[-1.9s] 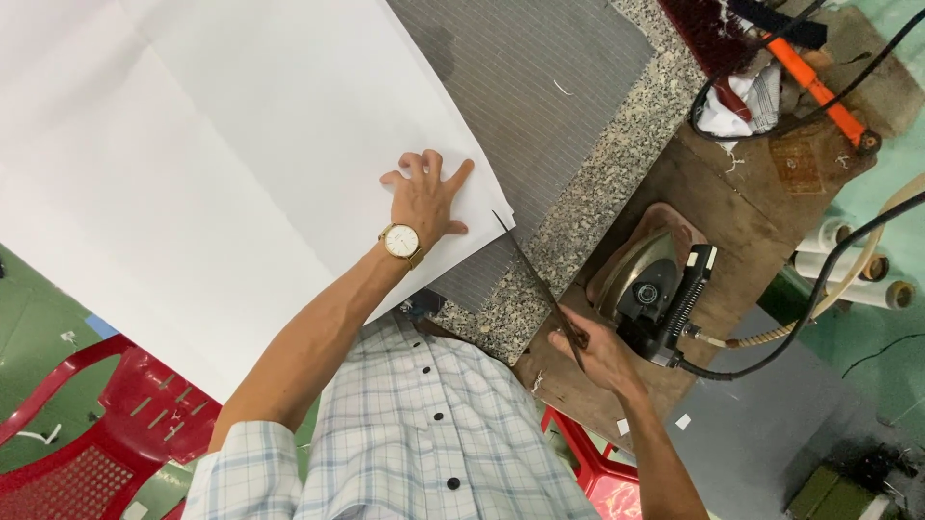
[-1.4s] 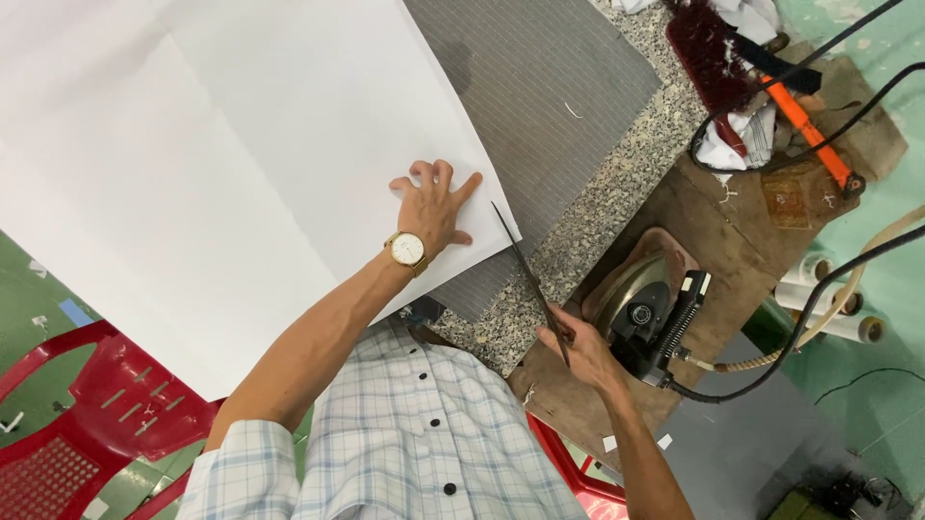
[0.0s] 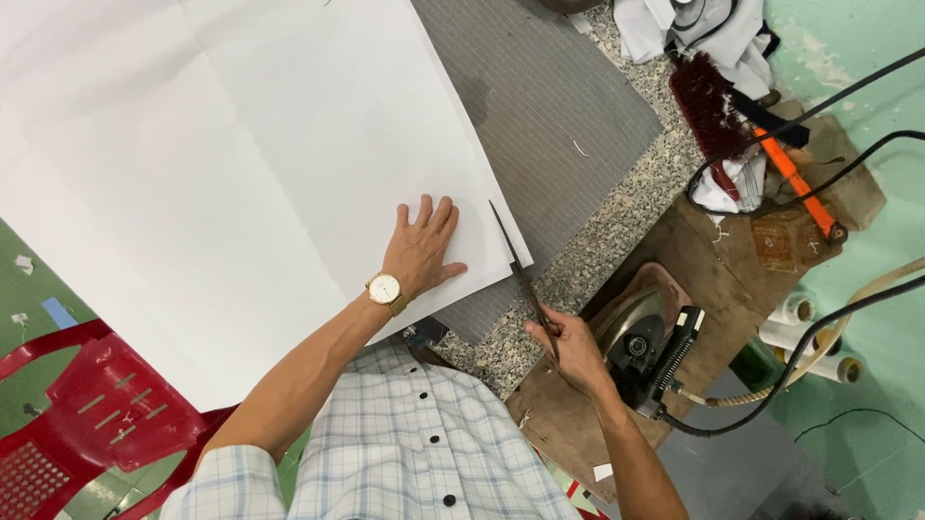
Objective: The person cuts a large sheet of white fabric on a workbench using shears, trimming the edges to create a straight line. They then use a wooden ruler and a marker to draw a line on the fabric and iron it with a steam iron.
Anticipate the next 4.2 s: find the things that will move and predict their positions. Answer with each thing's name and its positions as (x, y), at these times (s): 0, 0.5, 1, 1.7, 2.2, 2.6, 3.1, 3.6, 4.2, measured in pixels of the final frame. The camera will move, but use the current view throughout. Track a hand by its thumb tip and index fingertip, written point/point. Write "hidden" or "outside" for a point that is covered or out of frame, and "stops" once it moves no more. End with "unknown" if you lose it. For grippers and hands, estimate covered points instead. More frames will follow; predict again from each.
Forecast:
dark metal shears: (523, 279) (518, 260) (514, 248) (497, 211) (482, 176) (485, 177) (487, 177) (488, 177) (469, 135)
left hand: (464, 268)/(454, 212) (464, 268)/(453, 211) (462, 267)/(453, 211) (458, 262)/(453, 211) (454, 259)/(451, 211) (425, 208)/(423, 167) (361, 151)/(349, 116) stops
right hand: (524, 329)/(532, 309) (518, 297)/(528, 282) (513, 288)/(519, 275) (493, 249)/(499, 255) (473, 209)/(483, 225) (484, 213)/(489, 221) (485, 211)/(490, 216) (486, 213)/(490, 218) (465, 171)/(479, 194)

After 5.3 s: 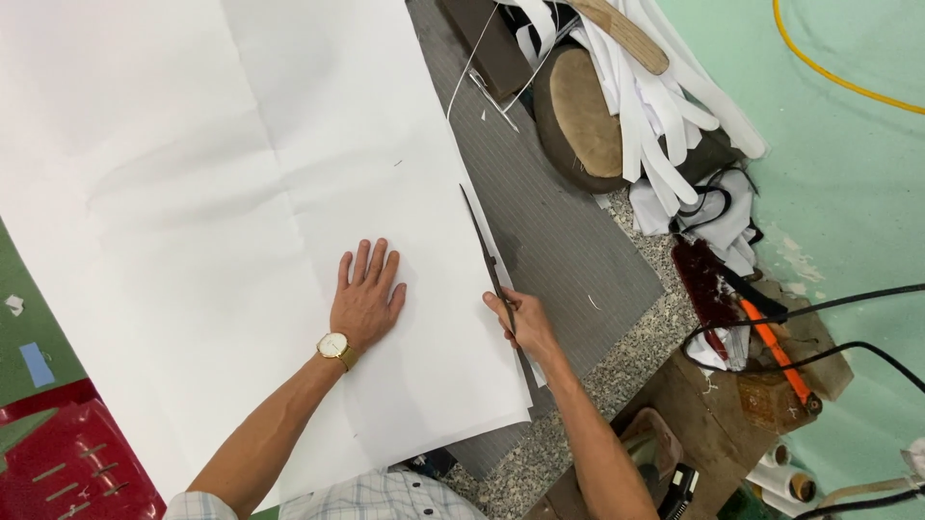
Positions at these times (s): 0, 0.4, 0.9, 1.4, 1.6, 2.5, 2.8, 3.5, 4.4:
large white fabric sheet: (275, 202) (275, 202) (275, 202) (275, 202) (275, 202) (239, 202) (228, 200) (225, 204) (218, 187)
dark metal shears: (490, 263) (485, 248) (477, 231) (478, 224) (478, 227) (473, 226) (461, 219) (466, 233) (451, 220)
left hand: (402, 286)/(396, 255) (401, 288)/(395, 257) (400, 288)/(395, 257) (469, 402)/(459, 335) (486, 453)/(493, 378) (384, 422)/(406, 391) (408, 439)/(427, 414) (334, 424)/(359, 403) (346, 450)/(381, 430)
right hand: (486, 296)/(492, 302) (476, 279)/(489, 296) (467, 259)/(479, 278) (474, 254)/(487, 274) (475, 257)/(486, 271) (475, 266)/(482, 269) (461, 259)/(462, 247) (466, 273)/(480, 283) (446, 252)/(441, 255)

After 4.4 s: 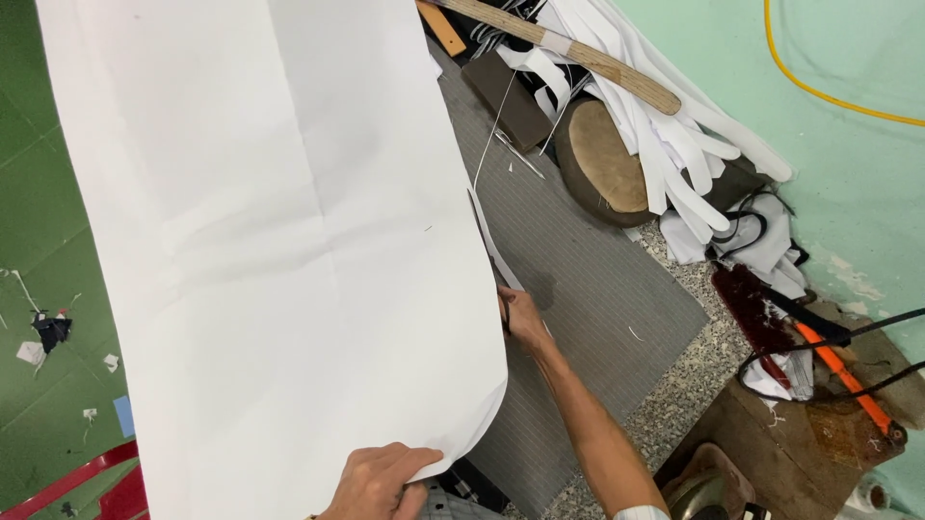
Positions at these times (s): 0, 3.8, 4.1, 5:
large white fabric sheet: (289, 246) hidden (278, 227) (329, 337)
dark metal shears: (488, 260) (490, 178) (589, 239) (612, 277)
thin white fabric strip: (503, 269) (503, 269) (503, 269) outside
right hand: (486, 290)/(482, 292) (484, 213)/(485, 217) (594, 281)/(608, 264) (677, 511)/(672, 495)

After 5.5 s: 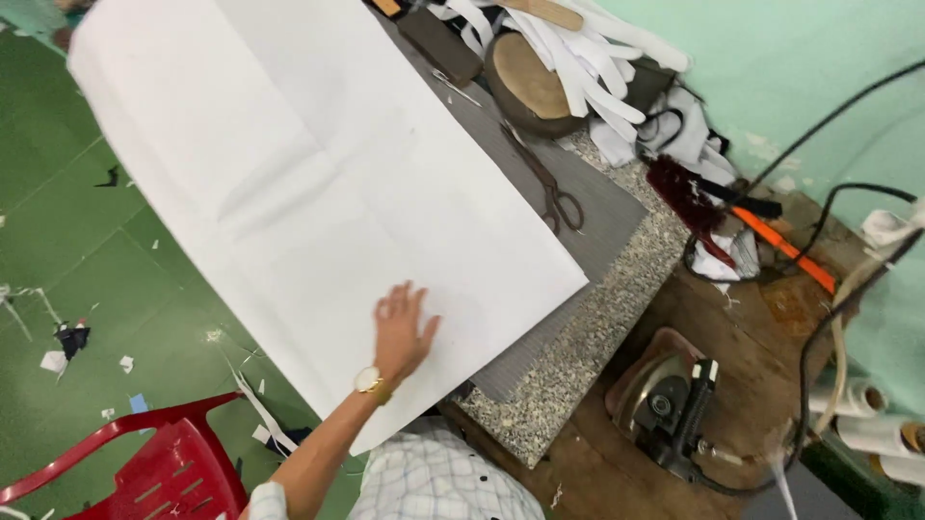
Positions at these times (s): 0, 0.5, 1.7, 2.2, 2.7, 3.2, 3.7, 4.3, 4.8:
large white fabric sheet: (318, 188) (346, 194) (318, 197) (269, 187) (246, 153) (274, 135) (328, 147) outside (190, 65)
left hand: (436, 318)/(423, 292) (298, 336)/(287, 350) (197, 243)/(208, 243) (201, 183)/(185, 146) (235, 123)/(223, 83) (329, 194)/(344, 164) (366, 201)/(384, 173) (140, 240)/(233, 180) (196, 233)/(214, 245)

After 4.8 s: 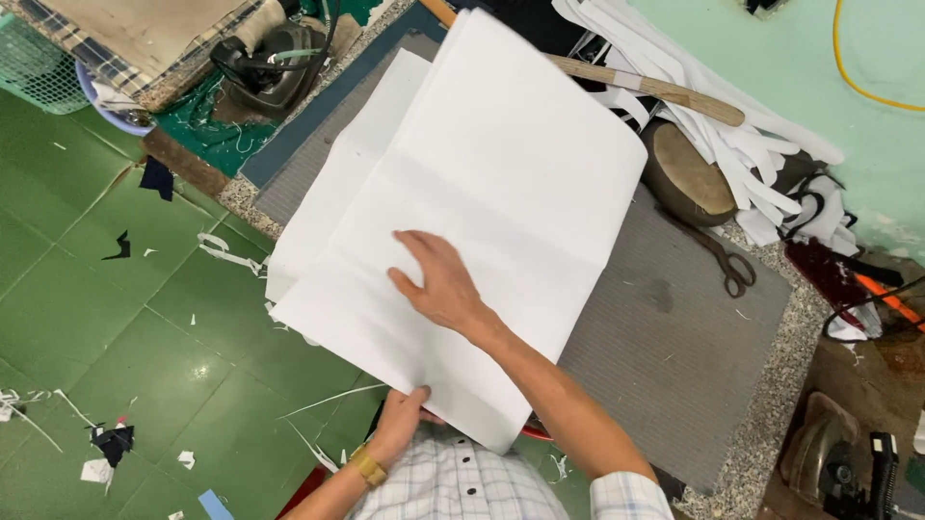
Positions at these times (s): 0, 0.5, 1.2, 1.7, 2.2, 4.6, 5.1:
large white fabric sheet: (462, 238) (453, 240) (445, 220) (474, 214) (579, 201) outside (800, 140)
left hand: (430, 388)/(446, 396) (398, 356)/(406, 366) (371, 341)/(363, 341) (390, 346)/(389, 343) (372, 341)/(353, 338) unknown
right hand: (398, 267)/(403, 233) (555, 275)/(583, 259) (512, 266)/(539, 248) (585, 207)/(581, 221) (623, 233)/(605, 224) (673, 299)/(659, 309) (802, 178)/(763, 187)

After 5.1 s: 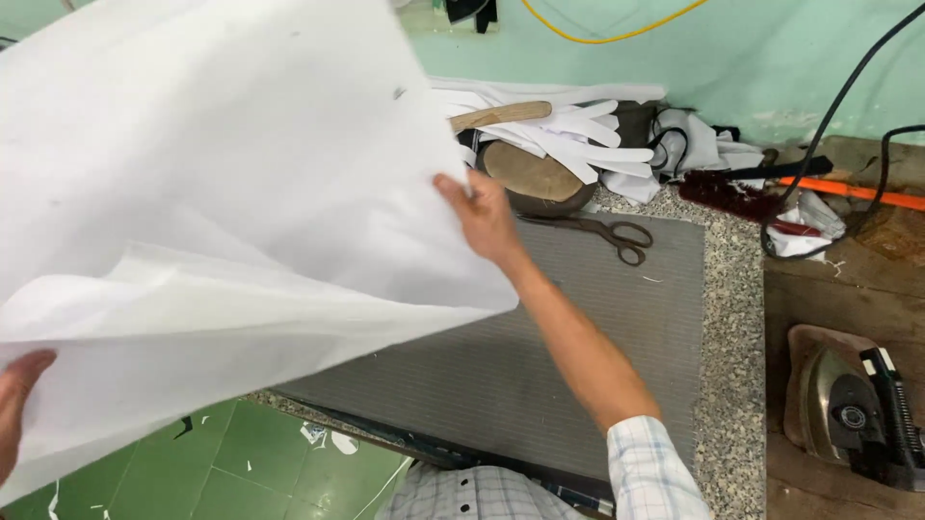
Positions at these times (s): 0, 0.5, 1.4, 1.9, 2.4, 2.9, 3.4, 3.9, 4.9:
large white fabric sheet: (217, 217) (454, 225) (444, 134) (393, 119) (463, 138) (398, 109) (407, 113) (407, 113) (422, 206)
silver marker pen: hidden hidden hidden hidden (456, 207) (439, 205) (376, 212) (618, 383) (604, 383)
curved wooden ruler: (494, 114) (494, 114) (494, 114) (494, 114) (494, 114) (494, 114) (494, 114) (429, 148) (388, 166)
left hand: (41, 356)/(46, 340) (410, 432)/(441, 414) (387, 194)/(383, 192) (372, 214)/(399, 208) (434, 214)/(438, 204) (420, 211)/(418, 209) (344, 216)/(344, 227) (398, 150)/(398, 138) (339, 226)/(333, 226)
right hand: (442, 182)/(439, 198) (725, 42)/(724, 83) (459, 210)/(459, 192) (369, 239)/(416, 199) (451, 232)/(453, 216) (398, 210)/(396, 194) (357, 228)/(346, 205) (591, 368)/(607, 364) (585, 362)/(600, 377)

